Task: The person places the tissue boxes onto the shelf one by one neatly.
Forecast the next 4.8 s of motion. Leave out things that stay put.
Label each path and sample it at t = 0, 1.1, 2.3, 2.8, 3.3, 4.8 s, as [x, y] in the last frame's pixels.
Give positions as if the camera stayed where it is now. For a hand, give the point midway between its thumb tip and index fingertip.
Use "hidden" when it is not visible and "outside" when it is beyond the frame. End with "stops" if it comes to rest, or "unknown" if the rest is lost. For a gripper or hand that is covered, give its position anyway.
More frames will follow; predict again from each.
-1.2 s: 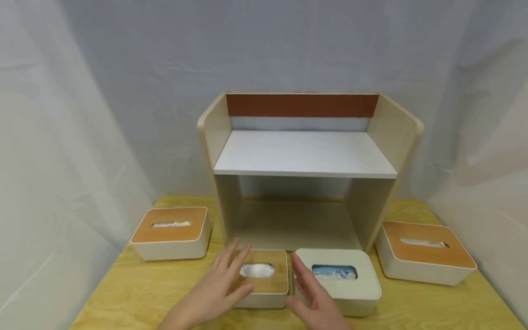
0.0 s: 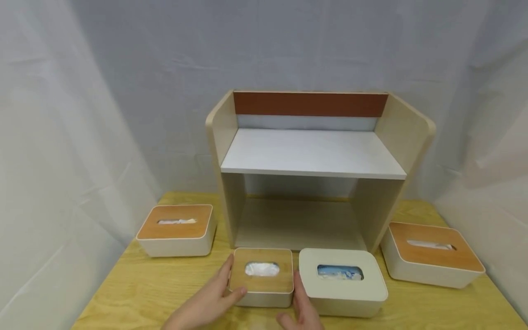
small white tissue box with bamboo lid: [262, 277] [260, 265] [262, 242] [263, 238] [263, 231] [265, 215]
left hand: [234, 265] [236, 259] [238, 239] [236, 240] [238, 238] [239, 223]
right hand: [280, 287] [277, 267] [277, 251] [277, 253] [278, 239] [277, 224]

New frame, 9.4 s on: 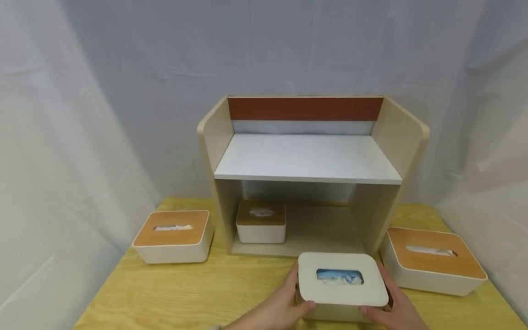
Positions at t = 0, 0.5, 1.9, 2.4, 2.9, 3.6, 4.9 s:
cream tissue box with blue tissue pack: [341, 285] [336, 275] [329, 253] [329, 252] [328, 248] [328, 240] [327, 227]
left hand: [300, 273] [297, 263] [291, 247] [288, 248] [290, 250] [290, 246] [291, 236]
right hand: [358, 278] [353, 266] [346, 253] [348, 255] [351, 251] [349, 245] [346, 234]

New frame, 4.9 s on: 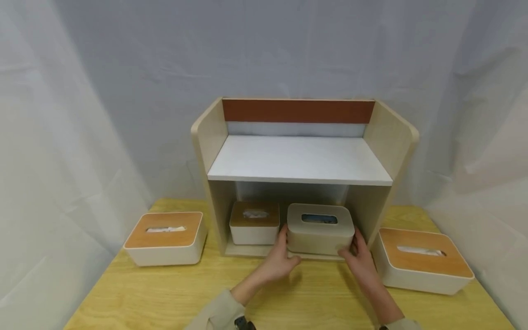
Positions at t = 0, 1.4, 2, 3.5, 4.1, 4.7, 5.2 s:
left hand: [285, 237] [284, 234] [283, 242] [273, 258] [247, 257] [190, 245] [142, 229]
right hand: [339, 234] [338, 231] [339, 246] [316, 260] [290, 252] [238, 258] [204, 255]

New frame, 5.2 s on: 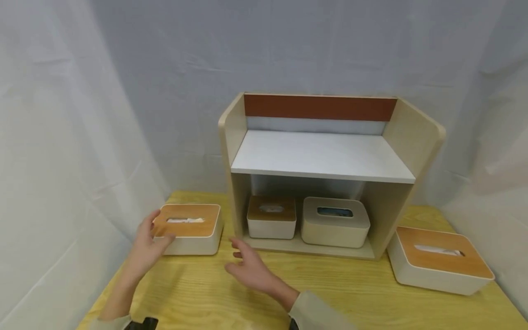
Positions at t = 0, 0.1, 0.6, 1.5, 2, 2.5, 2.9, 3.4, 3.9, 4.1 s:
large white tissue box with orange wooden lid: [186, 228] [186, 228] [185, 229] [183, 233] [177, 245] [190, 252] [206, 256] [226, 256] [244, 247] [250, 240]
left hand: [164, 220] [158, 218] [154, 223] [158, 230] [150, 242] [159, 250] [173, 256] [190, 258] [204, 248] [207, 242]
right hand: [223, 247] [218, 245] [204, 233] [204, 233] [204, 246] [217, 251] [235, 253] [256, 255] [274, 249] [283, 244]

